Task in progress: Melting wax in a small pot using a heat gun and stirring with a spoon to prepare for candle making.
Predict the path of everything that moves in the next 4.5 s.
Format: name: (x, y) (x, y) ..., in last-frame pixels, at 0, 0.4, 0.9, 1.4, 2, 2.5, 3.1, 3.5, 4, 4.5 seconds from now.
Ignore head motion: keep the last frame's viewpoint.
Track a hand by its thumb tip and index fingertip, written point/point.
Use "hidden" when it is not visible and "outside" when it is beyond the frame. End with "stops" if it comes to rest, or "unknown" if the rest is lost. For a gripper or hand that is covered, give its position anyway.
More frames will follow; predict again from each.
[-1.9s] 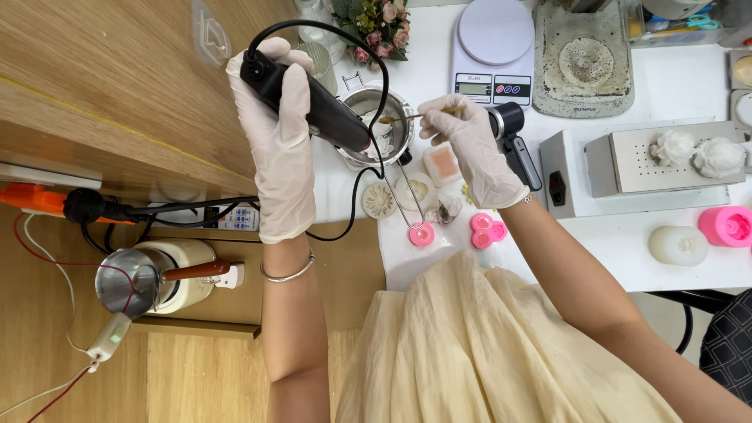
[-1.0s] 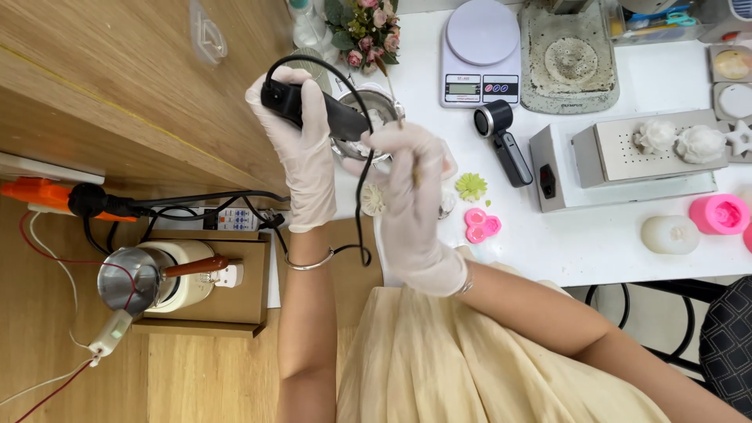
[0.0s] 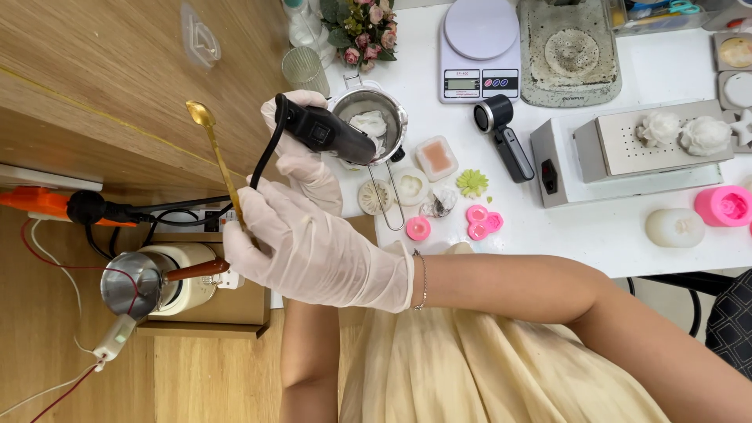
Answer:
black corded heat gun: (327, 132) (324, 135) (313, 133) (313, 128) (311, 115) (308, 108) (302, 112) (298, 106) stops
long gold spoon: (228, 179) (234, 178) (367, 205) (439, 219) (435, 205) (483, 140) (400, 135) (392, 113) (394, 118) (401, 121)
left hand: (312, 175)/(304, 143) (285, 153)/(293, 98) (254, 181)/(288, 102) (247, 167)/(280, 92) (253, 158)/(284, 86) (252, 153)/(288, 82) (246, 154)/(286, 86) (239, 160)/(276, 83) stops
right hand: (251, 232)/(233, 222) (261, 242)/(241, 233) (406, 201)/(382, 172) (371, 251)/(369, 204) (383, 226)/(375, 190) (468, 117)/(444, 125) (391, 142)/(386, 140) (393, 121)/(386, 114) (387, 128)/(382, 121) (392, 120)/(394, 116)

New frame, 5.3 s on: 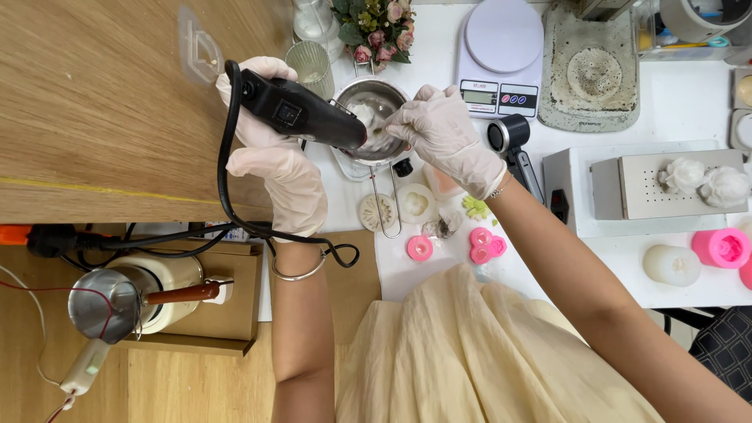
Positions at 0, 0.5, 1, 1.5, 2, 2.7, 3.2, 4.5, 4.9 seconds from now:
long gold spoon: (405, 125) (403, 119) (409, 118) (411, 120) (409, 117) (411, 118) (403, 134) (418, 113) (419, 115)
white flower-shaped wax piece: (378, 137) (377, 122) (374, 119) (376, 121) (380, 122) (378, 115) (371, 107) (375, 117) (383, 117)
white wax chunk: (363, 116) (363, 139) (366, 141) (365, 138) (372, 142) (377, 142) (374, 139) (383, 139) (372, 135)
left hand: (223, 171)/(278, 77) (222, 159)/(274, 68) (219, 169)/(271, 75) (218, 170)/(273, 72) (219, 172)/(272, 72) (210, 170)/(269, 74) (216, 174)/(267, 74) (213, 177)/(264, 75) (210, 179)/(266, 71)
right hand: (387, 137)/(387, 131) (389, 133)/(390, 127) (396, 121)/(397, 115) (396, 124)/(400, 120) (393, 121)/(399, 118) (398, 122)/(400, 117) (387, 138)/(390, 134) (413, 97)/(420, 102) (425, 97)/(421, 110)

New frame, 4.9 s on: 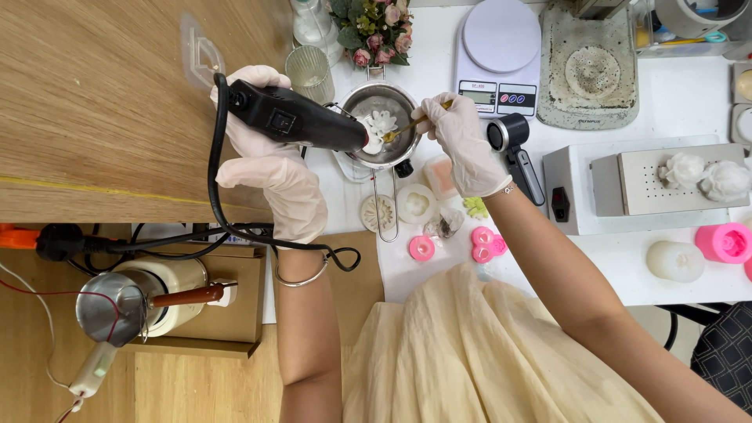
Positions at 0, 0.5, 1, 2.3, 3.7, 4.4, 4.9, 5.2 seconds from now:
black corded heat gun: (297, 120) (297, 118) (298, 118) (304, 118) (312, 116) (322, 115) (316, 114) (316, 110)
long gold spoon: (418, 120) (415, 115) (412, 134) (430, 134) (441, 208) (447, 224) (483, 233) (493, 214)
white flower-shaped wax piece: (382, 122) (388, 128) (374, 145) (383, 143) (389, 147) stops
white wax chunk: (371, 140) (372, 138) (378, 121) (383, 122) (393, 126) stops
left hand: (212, 185)/(266, 81) (215, 183)/(269, 81) (215, 182)/(268, 81) (223, 181)/(276, 81) (228, 173)/(281, 77) (233, 167)/(282, 66) (242, 170)/(273, 72) (248, 166)/(272, 68)
right hand: (424, 101)/(419, 115) (413, 107)/(417, 111) (415, 124)/(407, 129) (435, 139)/(425, 132) (427, 230)/(399, 206) (384, 230)/(381, 181) (397, 242)/(414, 186) (500, 199)/(487, 189)

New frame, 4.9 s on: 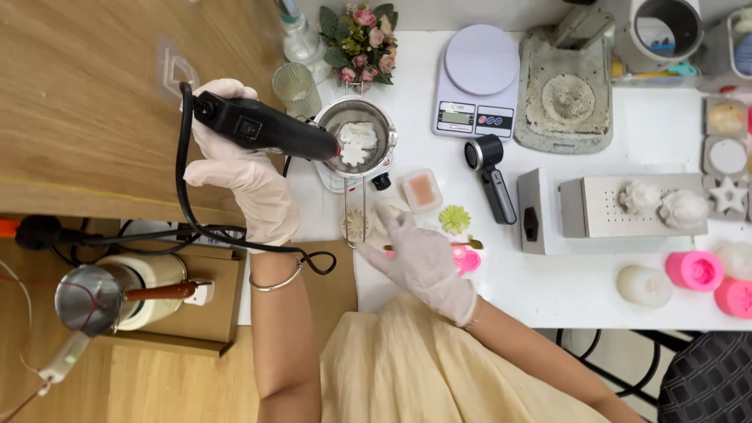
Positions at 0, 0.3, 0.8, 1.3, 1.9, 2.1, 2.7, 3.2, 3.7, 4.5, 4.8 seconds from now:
black corded heat gun: (266, 128) (266, 124) (284, 131) (284, 133) (284, 133) (294, 135) (293, 135) (286, 136) stops
long gold spoon: (444, 244) (452, 226) (466, 190) (409, 146) (403, 152) (403, 156) (402, 157) (392, 155) (393, 157) (400, 142) (398, 144)
white wax chunk: (358, 134) (358, 134) (358, 134) (358, 134) (358, 134) (358, 134) (358, 134) (354, 143) (354, 146) (352, 148) (350, 162)
left hand: (184, 179)/(230, 88) (191, 175)/(229, 85) (213, 173)/(256, 89) (218, 170)/(258, 90) (224, 171)/(262, 97) (234, 171)/(271, 94) (233, 166)/(267, 92) (222, 168)/(261, 95) (222, 170)/(261, 95) stops
right hand: (362, 251)/(379, 198) (453, 212)/(443, 202) (485, 185)/(465, 196) (411, 151)/(402, 144) (403, 150)/(394, 150) (400, 154)/(391, 151) (399, 155)/(392, 151) (393, 155)/(385, 150) (395, 156)/(384, 153) (412, 129)/(398, 139) (414, 130)/(399, 140)

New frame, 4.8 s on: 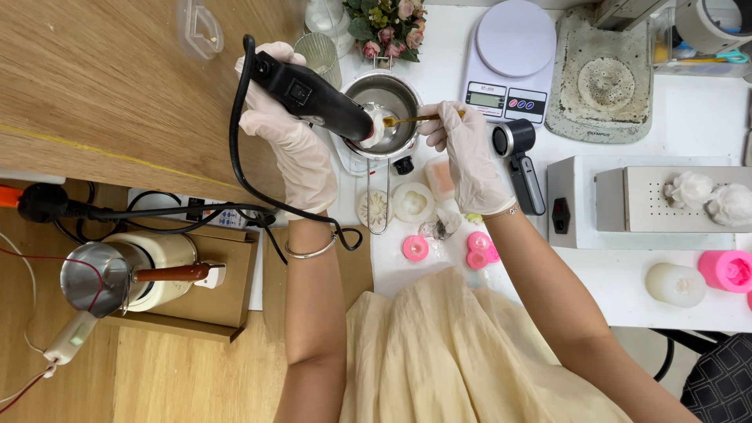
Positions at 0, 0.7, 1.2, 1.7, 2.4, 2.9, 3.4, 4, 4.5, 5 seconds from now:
black corded heat gun: (313, 98) (297, 96) (304, 98) (304, 94) (310, 91) (313, 92) (314, 91) (312, 93) (318, 91) (328, 104)
long gold spoon: (424, 118) (405, 120) (422, 113) (415, 120) (441, 121) (438, 127) (434, 123) (432, 125) (432, 126) (414, 134)
white flower-shaped wax piece: (377, 121) (387, 131) (388, 133) (392, 136) stops
white wax chunk: (372, 134) (371, 134) (375, 119) stops
left hand: (244, 128)/(285, 52) (218, 135)/(261, 49) (234, 134)/(279, 59) (230, 132)/(271, 52) (236, 127)/(279, 50) (240, 128)/(285, 52) (241, 126)/(284, 50) (236, 127)/(280, 49) (245, 123)/(288, 47) (269, 85)/(300, 72)
right hand: (443, 103)/(425, 114) (421, 106)/(404, 115) (434, 104)/(420, 109) (424, 111)/(411, 114) (457, 117)/(441, 118) (453, 123)/(438, 121) (448, 120)/(432, 119) (446, 122)/(431, 121) (443, 124)/(430, 121) (420, 122)/(410, 128)

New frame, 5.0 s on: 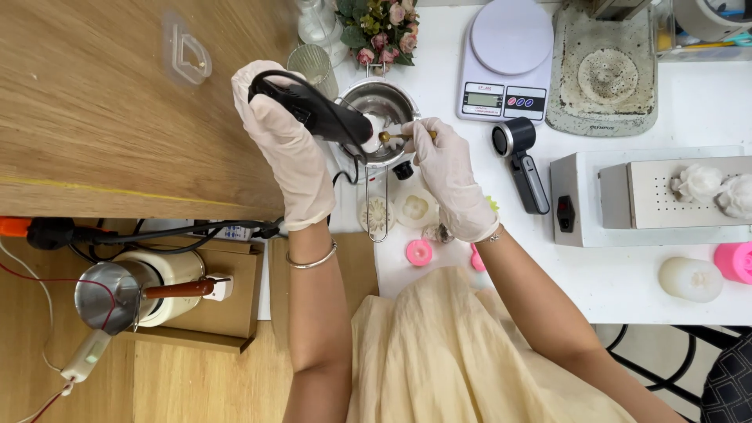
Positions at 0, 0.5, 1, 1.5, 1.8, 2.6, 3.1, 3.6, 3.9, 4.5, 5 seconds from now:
black corded heat gun: (317, 114) (314, 106) (317, 91) (318, 86) (320, 102) (312, 112) (308, 112) (315, 103) (323, 104) (310, 107) (302, 106)
long gold spoon: (410, 136) (419, 131) (396, 129) (377, 154) (390, 145) (415, 128) (406, 130) (423, 120) (419, 128) (417, 124) (405, 149)
white flower-shaped wax piece: (392, 136) (393, 131) (393, 129) (394, 126) (395, 132) (394, 130) (387, 139) (370, 146) (374, 147) (387, 135) (377, 143)
white wax chunk: (372, 132) (372, 132) (372, 132) (372, 132) (372, 132) (373, 132) (377, 113) (383, 125) (384, 124) (370, 128) (377, 120)
left hand: (255, 99)/(289, 83) (333, 80)/(286, 53) (352, 69)/(289, 42) (344, 71)/(293, 41) (294, 114)/(280, 36) (274, 140)/(289, 68) (261, 142)/(289, 74) (271, 132)/(290, 59) (286, 120)/(294, 61) (256, 134)/(283, 62) (239, 149)/(272, 61)
right hand: (415, 124)/(406, 130) (428, 123)/(417, 124) (384, 157)/(358, 140) (359, 195)/(338, 182) (373, 191)/(357, 174) (423, 100)/(416, 119) (436, 106)/(419, 122) (433, 110)/(427, 119) (427, 112)/(418, 126) (441, 114)/(424, 125) (415, 147)/(404, 153)

